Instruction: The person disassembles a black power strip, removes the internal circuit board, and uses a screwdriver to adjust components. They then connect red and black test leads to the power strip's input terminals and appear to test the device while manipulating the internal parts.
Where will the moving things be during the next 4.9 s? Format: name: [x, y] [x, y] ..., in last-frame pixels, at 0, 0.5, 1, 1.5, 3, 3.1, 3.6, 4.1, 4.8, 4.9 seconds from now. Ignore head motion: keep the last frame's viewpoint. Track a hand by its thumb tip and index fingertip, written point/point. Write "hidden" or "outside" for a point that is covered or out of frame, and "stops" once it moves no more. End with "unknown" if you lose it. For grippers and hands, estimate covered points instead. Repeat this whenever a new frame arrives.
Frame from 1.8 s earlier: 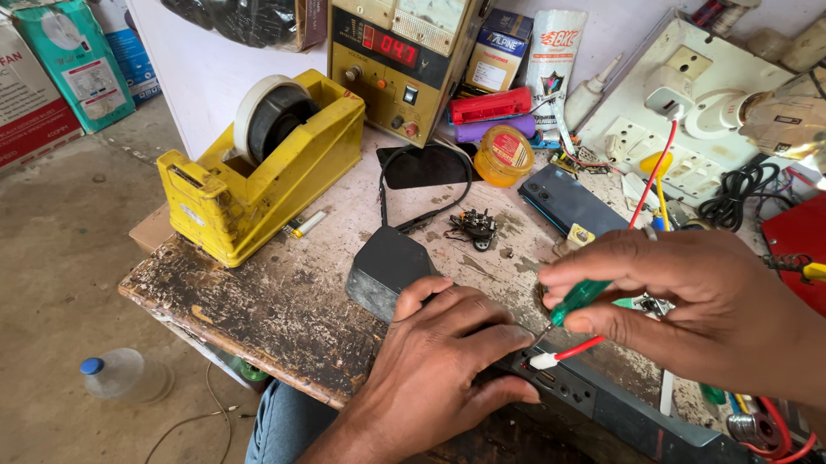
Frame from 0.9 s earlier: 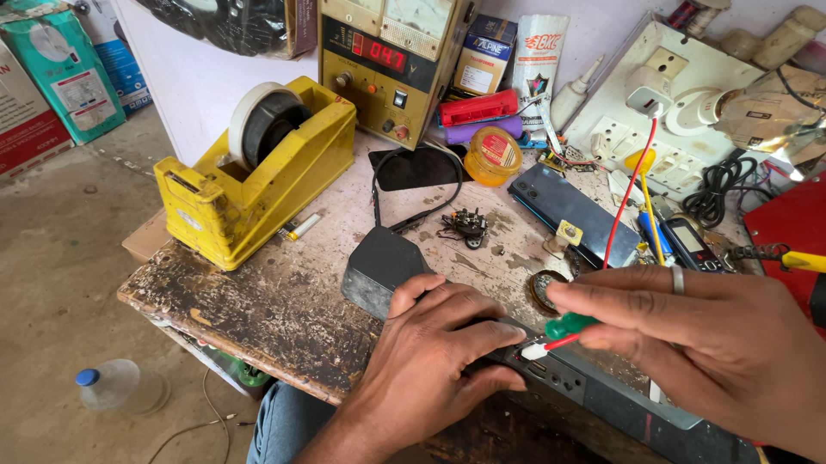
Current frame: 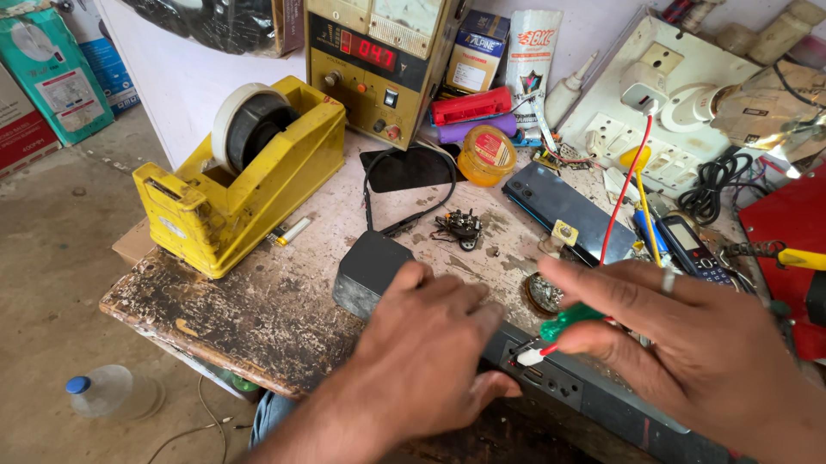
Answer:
green-handled screwdriver: [563, 324] [563, 322] [569, 324] [553, 332] [568, 320] [579, 328] [570, 323] [571, 332] [577, 328] [577, 329]
left hand: [511, 394]/[484, 326] [509, 395]/[478, 334] [509, 395]/[478, 337] [502, 402]/[470, 347] [566, 361]/[565, 332] [574, 358]/[571, 325] [554, 358]/[561, 305] [573, 361]/[563, 330] stops
right hand: [572, 348]/[549, 252] [583, 346]/[561, 262] [580, 349]/[550, 267] [570, 349]/[543, 286] [584, 343]/[559, 283] [586, 349]/[563, 296] [583, 336]/[554, 281] [581, 343]/[562, 314] [594, 341]/[557, 288] [597, 343]/[556, 294]

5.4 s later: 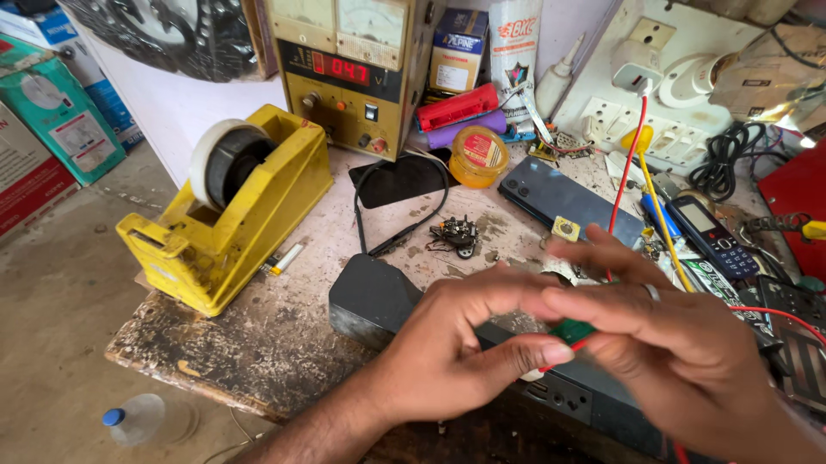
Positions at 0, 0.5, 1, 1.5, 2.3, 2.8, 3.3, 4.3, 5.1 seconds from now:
green-handled screwdriver: [568, 331] [559, 341] [563, 331] [571, 323] [645, 371] [649, 377] [651, 375] [642, 368] [635, 354]
left hand: [550, 357]/[556, 310] [547, 356]/[558, 346] [550, 347]/[551, 341] [573, 372]/[573, 297] [535, 437]/[532, 362] [541, 427]/[534, 352] [540, 424]/[535, 350] stops
right hand: [576, 343]/[551, 297] [569, 353]/[560, 318] [572, 343]/[553, 312] [611, 319]/[599, 278] [673, 369]/[669, 317] [666, 384]/[659, 309] [697, 390]/[676, 329] [631, 388]/[655, 324] [598, 392]/[621, 328]

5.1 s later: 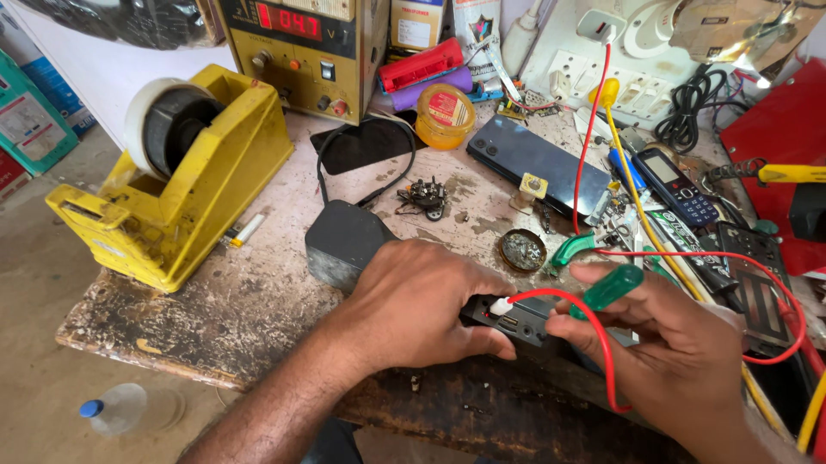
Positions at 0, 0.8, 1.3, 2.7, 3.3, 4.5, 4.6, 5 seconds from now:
green-handled screwdriver: [601, 294] [612, 304] [622, 297] hidden hidden hidden hidden hidden
long black bar-shaped device (power strip): [514, 327] [517, 327] [522, 332] [524, 344] stops
left hand: [511, 361]/[504, 300] [509, 360]/[508, 299] [515, 361]/[512, 296] [470, 359]/[477, 281] [477, 356]/[477, 287] [485, 371]/[473, 278] stops
right hand: [567, 334]/[588, 270] [609, 330]/[635, 281] [593, 328]/[631, 258] [539, 383]/[588, 329] [525, 366]/[570, 315] [551, 375]/[560, 337] [551, 375]/[558, 339] [549, 375]/[558, 330]

